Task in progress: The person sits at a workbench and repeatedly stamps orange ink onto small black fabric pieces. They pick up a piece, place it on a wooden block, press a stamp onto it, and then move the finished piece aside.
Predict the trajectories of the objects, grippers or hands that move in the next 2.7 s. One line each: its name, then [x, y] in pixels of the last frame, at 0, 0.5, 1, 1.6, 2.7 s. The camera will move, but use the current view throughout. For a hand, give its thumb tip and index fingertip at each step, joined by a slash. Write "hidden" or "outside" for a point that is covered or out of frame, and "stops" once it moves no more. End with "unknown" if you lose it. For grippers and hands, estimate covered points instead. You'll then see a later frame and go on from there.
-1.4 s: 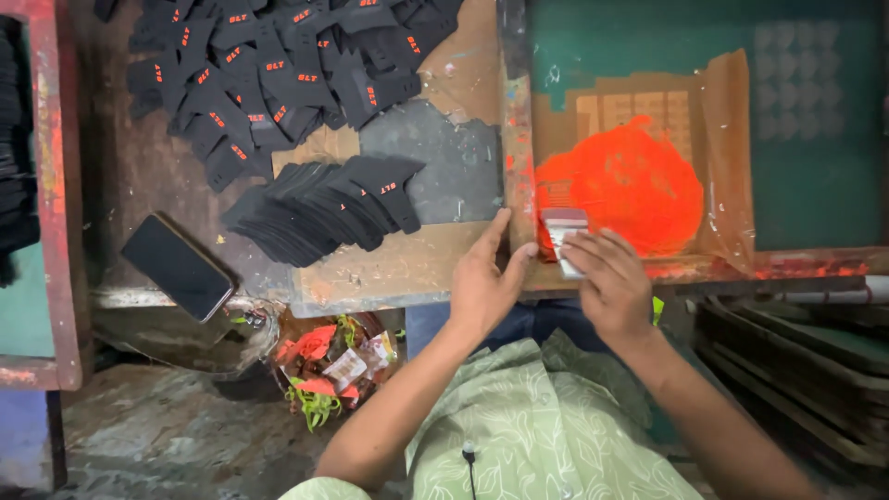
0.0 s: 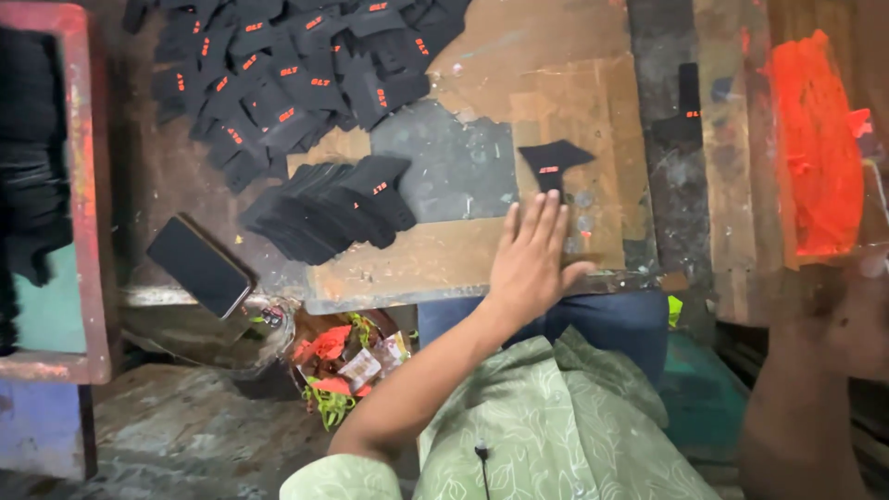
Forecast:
wooden printing screen with orange ink: [813, 139] [811, 143] [790, 134] [679, 135] outside
small metal squeegee: [874, 181] [871, 210] [828, 199] [565, 217] outside
black fabric piece with orange logo: [551, 164] [565, 168] [567, 173] hidden [601, 182]
left hand: [589, 270]/[556, 208] [598, 270]/[577, 207] [591, 283]/[574, 211] [531, 238]/[497, 203] [568, 150]/[564, 142]
right hand: outside/[888, 239] [859, 237]/[882, 219] [836, 236]/[856, 205] [587, 243]/[563, 222] outside

